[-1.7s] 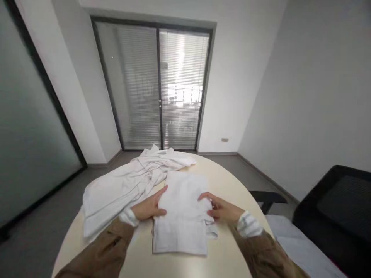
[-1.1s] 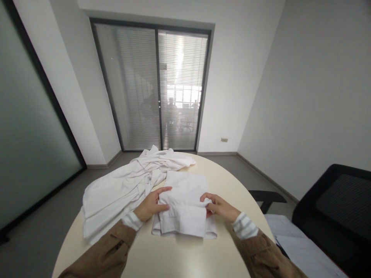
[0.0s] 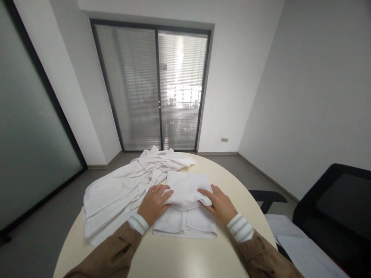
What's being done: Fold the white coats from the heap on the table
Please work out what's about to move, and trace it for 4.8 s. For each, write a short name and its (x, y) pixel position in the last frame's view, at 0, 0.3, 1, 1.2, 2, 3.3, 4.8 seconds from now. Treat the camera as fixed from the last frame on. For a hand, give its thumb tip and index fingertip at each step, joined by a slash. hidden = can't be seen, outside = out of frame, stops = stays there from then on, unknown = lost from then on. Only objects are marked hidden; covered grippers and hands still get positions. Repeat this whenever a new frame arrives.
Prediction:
folded white coat: (186, 204) (185, 203) (185, 207) (185, 209) (183, 211) (185, 216) (183, 202)
left hand: (168, 202)/(173, 194) (164, 200)/(168, 198) (166, 215)/(170, 212) (167, 221)/(169, 217) (170, 224)/(166, 222) (181, 192)/(179, 182) (169, 181)/(166, 174)
right hand: (203, 201)/(199, 190) (201, 202)/(200, 195) (200, 215)/(198, 214) (200, 224)/(197, 220) (197, 233)/(191, 224) (184, 200)/(183, 185) (200, 196)/(195, 185)

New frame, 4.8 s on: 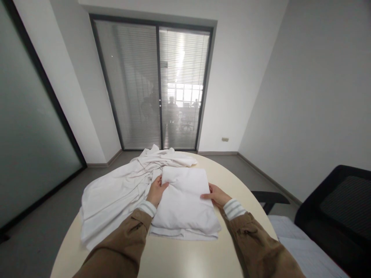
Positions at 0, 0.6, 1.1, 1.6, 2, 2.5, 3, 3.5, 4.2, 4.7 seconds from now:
folded white coat: (185, 203) (187, 200) (188, 203) (188, 203) (189, 203) (183, 204) (189, 200) (217, 184) (222, 175) (223, 175)
left hand: (170, 182)/(167, 174) (171, 192)/(174, 184) (170, 189)/(171, 188) (168, 186)/(170, 185) (174, 187)/(177, 182) (177, 197)/(176, 187) (180, 199)/(181, 189) (180, 205)/(180, 194) (180, 204)/(181, 193) (174, 194)/(175, 185)
right hand: (202, 198)/(197, 186) (205, 195)/(199, 185) (204, 192)/(202, 190) (205, 194)/(205, 195) (202, 186)/(197, 185) (180, 213)/(178, 193) (183, 210)/(185, 191) (206, 182)/(211, 176) (209, 178)/(213, 169) (208, 178)/(206, 171)

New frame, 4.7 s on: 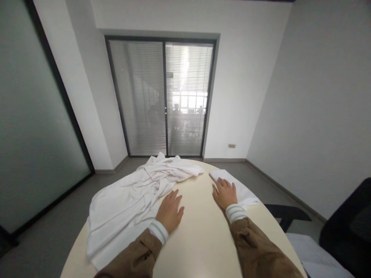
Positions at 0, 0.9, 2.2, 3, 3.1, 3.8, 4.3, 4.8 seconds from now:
loose white coat: (141, 197) (139, 196) (179, 217) (185, 209) (185, 210) (176, 213) (177, 216) (182, 219)
left hand: (181, 207)/(182, 197) (159, 183)/(165, 180) (183, 189)/(187, 188) (177, 195)/(174, 178) unknown
right hand: (216, 189)/(215, 182) (206, 194)/(204, 182) (183, 191)/(194, 168) (197, 179)/(203, 172) (198, 180)/(204, 174) (204, 179)/(207, 171) unknown

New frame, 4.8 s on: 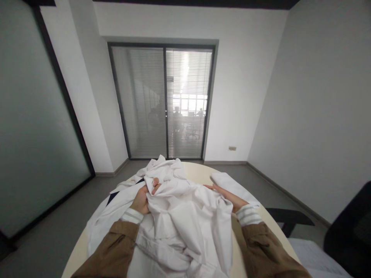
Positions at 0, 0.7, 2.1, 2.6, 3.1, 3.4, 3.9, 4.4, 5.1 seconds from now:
loose white coat: (183, 224) (182, 210) (188, 217) (197, 220) (197, 222) (195, 222) (191, 221) (190, 215) (189, 212)
left hand: (157, 186)/(154, 186) (165, 184)/(153, 171) (161, 199)/(161, 190) (155, 186)/(155, 186) unknown
right hand: (211, 188)/(204, 188) (206, 173)/(206, 164) unknown

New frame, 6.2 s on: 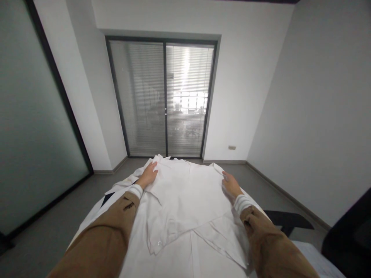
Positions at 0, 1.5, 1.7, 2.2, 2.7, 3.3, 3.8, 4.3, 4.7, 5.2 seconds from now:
loose white coat: (190, 214) (192, 232) (192, 232) (194, 235) (193, 230) (192, 231) (192, 229) (195, 229) (196, 227) (194, 222)
left hand: (160, 169)/(159, 162) outside outside (182, 218)/(186, 205) (155, 189)/(154, 181) (152, 190)/(151, 182) (154, 188)/(156, 179) (176, 198)/(180, 182) (181, 215)/(183, 193) (166, 237)/(168, 225)
right hand: (223, 180)/(222, 172) (226, 211)/(221, 196) (229, 222)/(223, 195) (256, 260)/(270, 259) unknown

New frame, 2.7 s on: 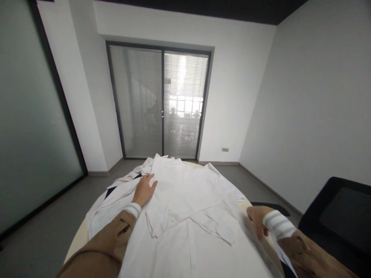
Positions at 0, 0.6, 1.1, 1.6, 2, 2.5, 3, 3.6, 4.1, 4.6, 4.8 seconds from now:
loose white coat: (188, 215) (188, 215) (188, 213) (190, 213) (191, 210) (189, 206) (190, 205) (194, 211) (197, 214) stops
left hand: (155, 181)/(154, 175) (152, 182)/(152, 175) (155, 180)/(156, 173) (174, 187)/(178, 175) (178, 201)/(180, 183) (167, 216)/(168, 208) (178, 236)/(178, 227) (175, 273)/(184, 239) unknown

